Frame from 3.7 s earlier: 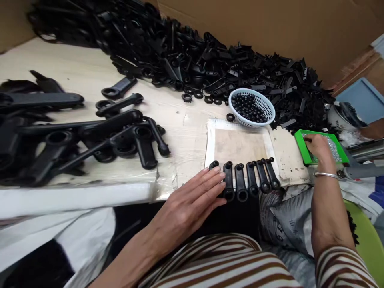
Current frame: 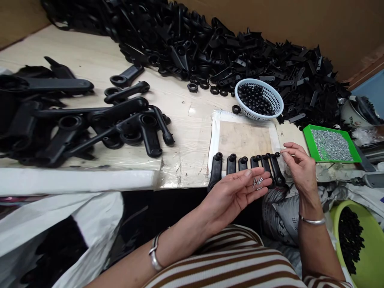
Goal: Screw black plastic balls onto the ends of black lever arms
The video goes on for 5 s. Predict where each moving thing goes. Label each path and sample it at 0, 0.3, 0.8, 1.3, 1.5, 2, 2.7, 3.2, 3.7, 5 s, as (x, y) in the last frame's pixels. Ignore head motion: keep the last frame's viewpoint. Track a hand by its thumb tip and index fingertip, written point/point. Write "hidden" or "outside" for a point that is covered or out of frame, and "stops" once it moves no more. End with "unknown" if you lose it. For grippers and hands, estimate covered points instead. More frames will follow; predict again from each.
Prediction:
bunch of small silver screws: (258, 182) (258, 182) (256, 179) (256, 181) (256, 182) (257, 183) (253, 180) (250, 182) (249, 180) (238, 184)
left hand: (255, 172)/(265, 172) (254, 171)/(265, 171) (248, 166)/(261, 167) (246, 165)/(261, 169) (248, 166)/(262, 171) (249, 165)/(263, 171) (245, 164)/(260, 169) (244, 164)/(259, 171) (242, 162)/(255, 169) (227, 166)/(246, 170)
right hand: (283, 153)/(280, 154) (282, 152)/(280, 152) (266, 189)/(261, 188) (274, 178)/(272, 180) (284, 157)/(282, 160) (271, 153)/(268, 155) (265, 182)/(256, 178) (272, 163)/(267, 161) (267, 161)/(260, 158) (254, 161)/(252, 163)

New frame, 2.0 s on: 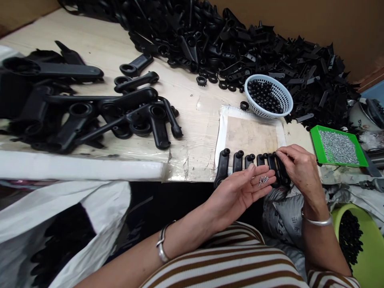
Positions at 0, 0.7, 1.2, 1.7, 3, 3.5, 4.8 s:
bunch of small silver screws: (263, 181) (260, 178) (257, 180) (256, 178) (245, 181) (243, 178) (222, 177)
left hand: (256, 163)/(270, 169) (253, 162)/(267, 168) (252, 161)/(266, 169) (250, 160)/(263, 167) (234, 163)/(253, 168) (233, 161)/(252, 165) (208, 158)/(233, 162)
right hand: (278, 152)/(274, 154) (271, 181)/(263, 176) (279, 162)/(275, 160) (274, 160)/(267, 157) (262, 159)/(259, 161) (261, 159)/(256, 161) (251, 154)/(248, 155)

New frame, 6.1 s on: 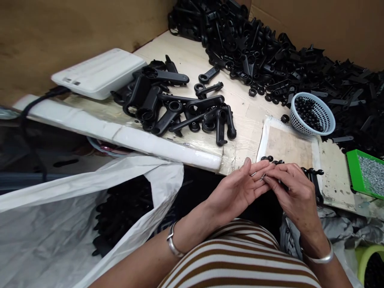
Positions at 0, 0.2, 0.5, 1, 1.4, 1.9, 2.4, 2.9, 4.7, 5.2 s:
bunch of small silver screws: (259, 176) (255, 175) (244, 166) (246, 167) (246, 166) (249, 162) hidden hidden hidden hidden
left hand: (250, 157)/(271, 164) (245, 157)/(268, 162) (233, 148)/(254, 152) (235, 149)/(255, 153) (235, 149)/(255, 152) (237, 144)/(257, 149) outside (298, 197)/(304, 191) (290, 211)/(296, 198) (296, 207)/(317, 200)
right hand: (271, 177)/(265, 176) (279, 170)/(277, 170) (279, 158)/(277, 159) (274, 157)/(272, 158) (274, 158)/(270, 159) (303, 165)/(297, 163) (349, 210)/(343, 204) (336, 204)/(336, 198) unknown

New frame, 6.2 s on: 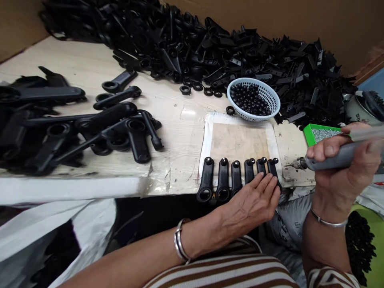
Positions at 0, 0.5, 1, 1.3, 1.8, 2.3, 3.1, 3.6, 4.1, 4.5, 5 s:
grey electric screwdriver: (342, 157) (339, 150) (334, 150) (333, 150) (328, 151) (338, 147) (325, 146) (321, 147) (318, 147) stops
right hand: (371, 138)/(346, 131) (350, 128)/(327, 150) (332, 129)/(319, 144) (331, 129)/(323, 135) (315, 129)/(309, 148) (310, 138)/(311, 133) (305, 136)/(313, 128) (303, 135)/(310, 132) (296, 133)/(305, 136) (285, 139)/(294, 140) (283, 139)/(293, 130)

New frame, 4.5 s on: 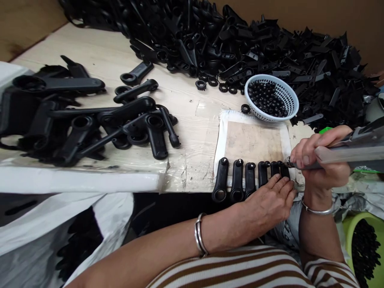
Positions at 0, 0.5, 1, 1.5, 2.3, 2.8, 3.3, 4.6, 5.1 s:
grey electric screwdriver: (340, 156) (345, 160) (355, 173) (366, 187) (343, 169) (335, 165) (325, 155) (309, 164) (298, 158)
left hand: (286, 201)/(294, 190) (288, 199)/(294, 191) (287, 197)/(294, 192) (252, 206)/(265, 186) (247, 202)/(268, 190) (249, 201)/(269, 188) (251, 199)/(268, 188) (258, 198)/(270, 186) (257, 198)/(270, 186)
right hand: (317, 150)/(324, 150) (310, 148)/(322, 138) unknown

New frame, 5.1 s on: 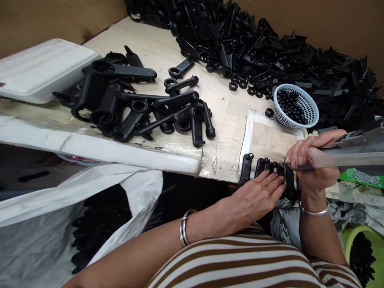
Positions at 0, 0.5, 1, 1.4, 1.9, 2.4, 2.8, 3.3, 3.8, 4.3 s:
grey electric screwdriver: (337, 158) (349, 155) (336, 153) (333, 154) (329, 153) (332, 153) (330, 153) (330, 155) (330, 151) (328, 150)
right hand: (309, 148)/(320, 147) (325, 151)/(332, 141) (316, 138)/(329, 131) (313, 140)/(325, 134) (309, 144)/(318, 134) (311, 144)/(309, 155) (308, 142)/(317, 132) (307, 144)/(315, 134) (313, 137)/(316, 137) (305, 135)/(315, 131)

